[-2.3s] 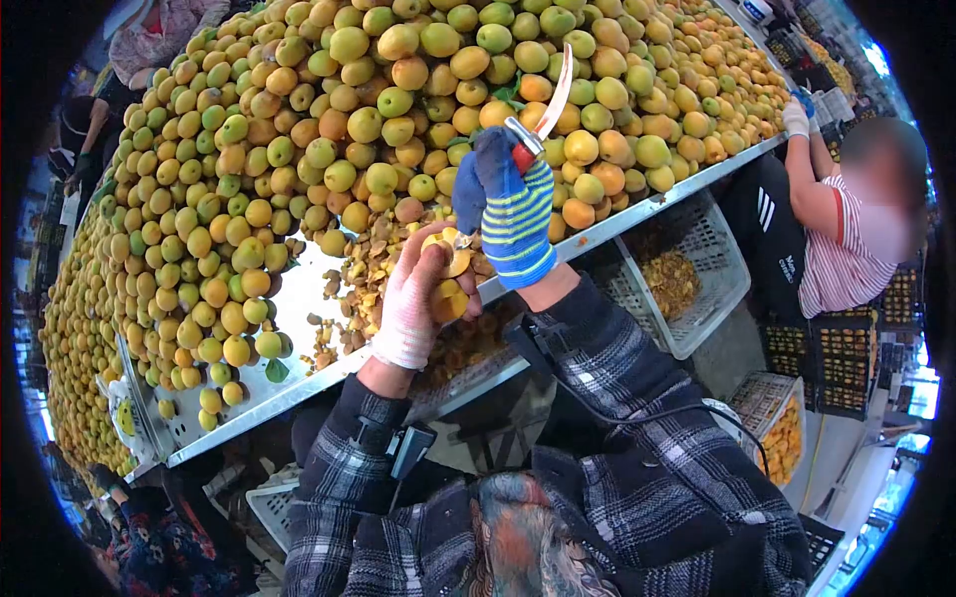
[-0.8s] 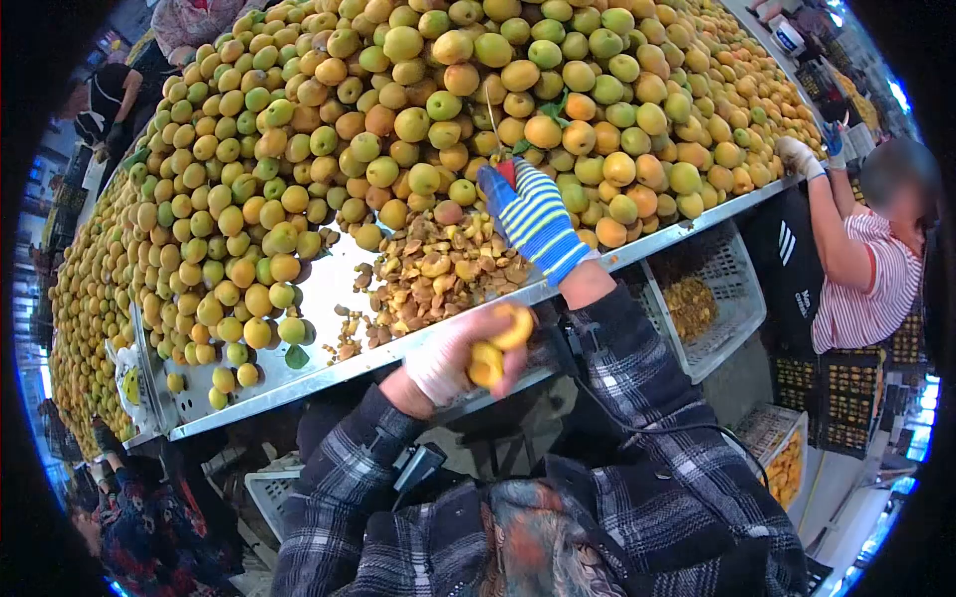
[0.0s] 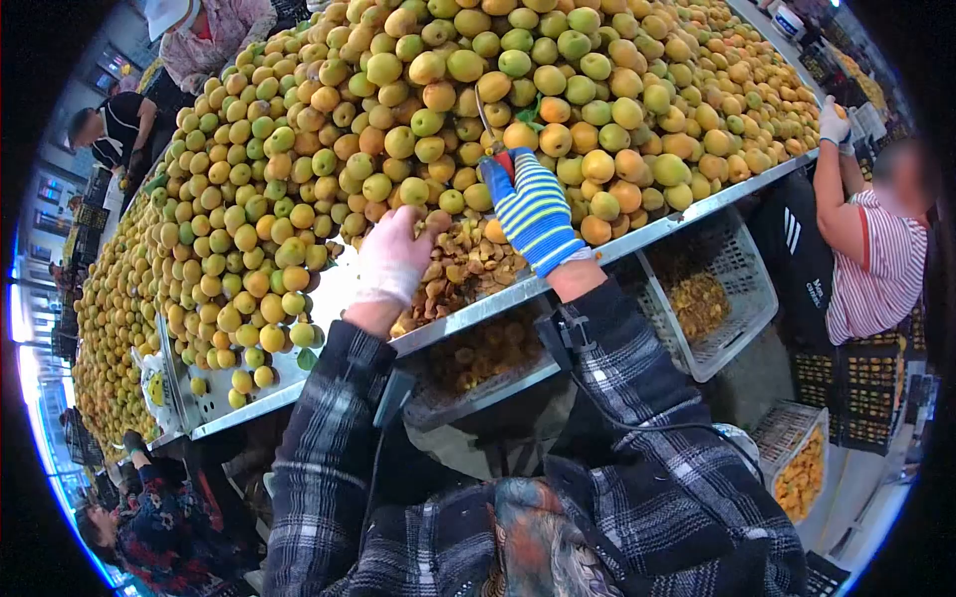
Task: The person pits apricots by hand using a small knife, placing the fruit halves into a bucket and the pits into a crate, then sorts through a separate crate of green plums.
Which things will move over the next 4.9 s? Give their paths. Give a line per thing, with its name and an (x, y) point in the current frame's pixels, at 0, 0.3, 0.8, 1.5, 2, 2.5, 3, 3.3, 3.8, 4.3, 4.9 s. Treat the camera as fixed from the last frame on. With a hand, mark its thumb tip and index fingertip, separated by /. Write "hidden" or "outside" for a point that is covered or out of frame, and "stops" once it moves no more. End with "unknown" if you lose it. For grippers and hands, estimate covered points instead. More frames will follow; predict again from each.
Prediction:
red-handled curved knife: (497, 146) (504, 144) (435, 203) (415, 223) (408, 232) (404, 219) (428, 217) (425, 216) (414, 232) (411, 247) (414, 232)
red-blushed apricot: (438, 222) (440, 221) (402, 226) (392, 236) (392, 237) (387, 229) (407, 219) (403, 228) (378, 231) (377, 231) (383, 222)
left hand: (439, 226)/(421, 224) (449, 225)/(431, 218) (387, 228)/(396, 202) (378, 230)/(390, 220) (383, 237)/(389, 227) (356, 230)/(378, 208) (385, 222)/(399, 199) (390, 226)/(398, 203) (353, 231)/(369, 203) (362, 228)/(365, 202) (357, 224)/(399, 211)
right hand: (485, 163)/(506, 170) (493, 160)/(511, 167) (433, 234)/(430, 230) (412, 236)/(421, 247) (404, 243)/(413, 252) (420, 208)/(418, 257) (411, 231)/(421, 212) (410, 231)/(425, 220) (402, 251)/(421, 247) (408, 261)/(426, 256) (412, 249)/(429, 244)

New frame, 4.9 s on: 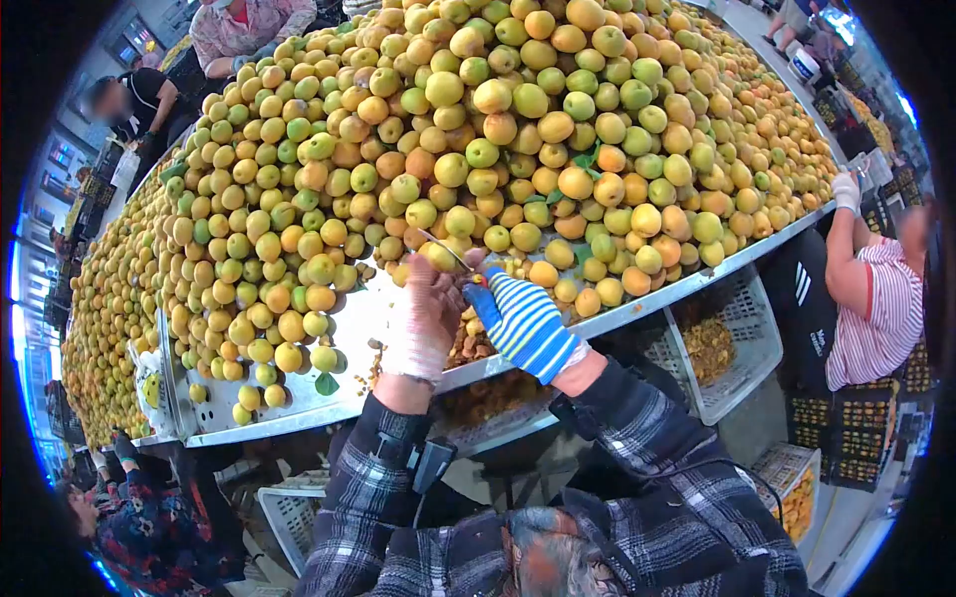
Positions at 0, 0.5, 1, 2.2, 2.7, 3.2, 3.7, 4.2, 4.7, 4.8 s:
red-handled curved knife: (471, 272) (468, 278) (474, 279) (460, 285) (461, 286) (472, 285) (479, 278) (487, 283) (501, 252) (494, 255)
red-blushed apricot: (439, 257) (433, 258) (437, 262) (414, 269) (420, 269) (388, 262) (453, 288) (464, 294) stops
left hand: (415, 257)/(455, 246) (432, 262)/(417, 234) (415, 254)/(451, 250) (424, 269)/(394, 241) (429, 264)/(412, 250) (382, 256)/(389, 242) (462, 283)/(471, 277) (467, 284)/(472, 271) (455, 290)/(463, 266) (445, 287)/(458, 263)
right hand: (469, 290)/(483, 285) (465, 299)/(482, 288) (477, 298)/(492, 294) (459, 302)/(479, 300) (463, 303)/(482, 307) (467, 303)/(485, 299) (464, 303)/(462, 275) (472, 290)/(465, 277) (479, 269)/(467, 269) (475, 274)/(466, 278)

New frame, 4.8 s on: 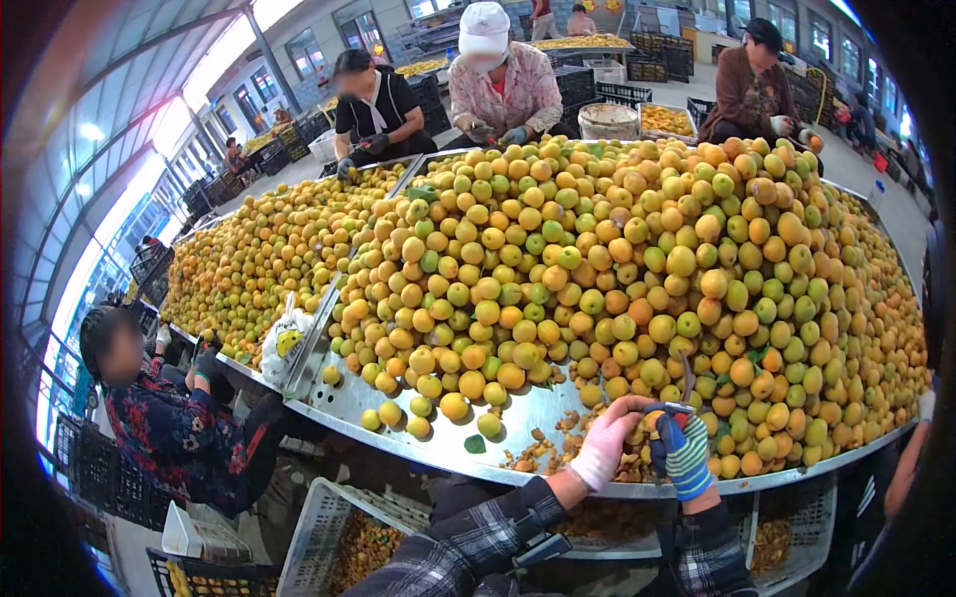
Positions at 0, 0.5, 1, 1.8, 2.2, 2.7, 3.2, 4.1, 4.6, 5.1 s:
red-handled curved knife: (680, 407) (681, 396) (702, 398) (744, 402) (716, 415) (735, 399) (644, 420) (649, 359) (677, 398) (673, 397)
red-blushed apricot: (651, 424) (642, 416) (647, 432) (659, 440) (652, 448) (651, 443) (625, 436) hidden hidden hidden
yellow-green apricot: (651, 372) (651, 372) (651, 372) (651, 372) (651, 372) (651, 372) (651, 372) (653, 366) (654, 410) (623, 404)
left hand: (638, 417)/(652, 404) (637, 405)/(648, 396) (644, 413)/(656, 410) (646, 404)/(666, 439) (652, 408)/(665, 436) (647, 404)/(661, 438) (621, 389)/(636, 410) (615, 531)/(616, 526) (640, 462)/(645, 459) (609, 384)/(630, 394)
right hand: (661, 416)/(652, 416) (656, 407)/(648, 412) (677, 401)/(676, 407) (728, 386)/(711, 403) (694, 400)/(688, 408) (734, 381)/(713, 416) (633, 425)/(639, 416) (634, 384)/(662, 367) (649, 416)/(665, 400) (663, 412)/(661, 413)

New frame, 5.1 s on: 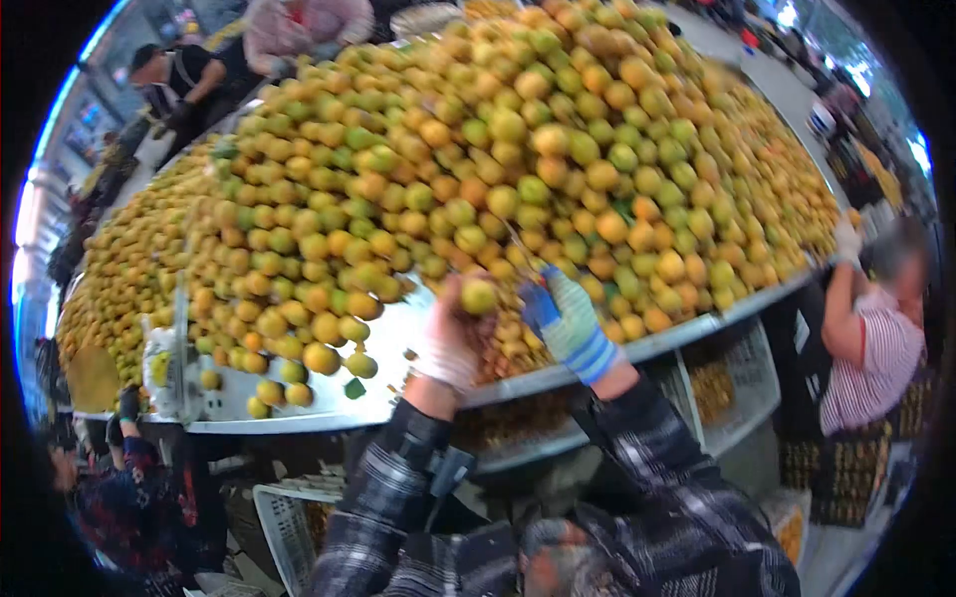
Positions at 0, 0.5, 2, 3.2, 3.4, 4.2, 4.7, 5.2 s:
red-handled curved knife: (535, 272) (518, 288) (514, 291) (513, 296) (515, 297) (513, 298) (511, 299) (503, 306)
yellow-green apricot: (478, 296) (496, 299) (476, 284) (488, 279) (491, 279) (486, 280) (484, 281) (482, 287)
left hand: (452, 278)/(482, 282) (470, 280)/(498, 282) (443, 267)/(484, 263) (462, 270)/(487, 260) (468, 269)/(500, 266) (480, 275)/(495, 263) (450, 267)/(500, 270) (498, 286)/(486, 266)
right hand: (528, 291)/(527, 292) (516, 302)/(513, 307) (511, 311)/(509, 321) (509, 313)/(522, 307) (510, 311)/(523, 301) (509, 313)/(517, 294) (506, 315)/(521, 306) (502, 316)/(511, 310)

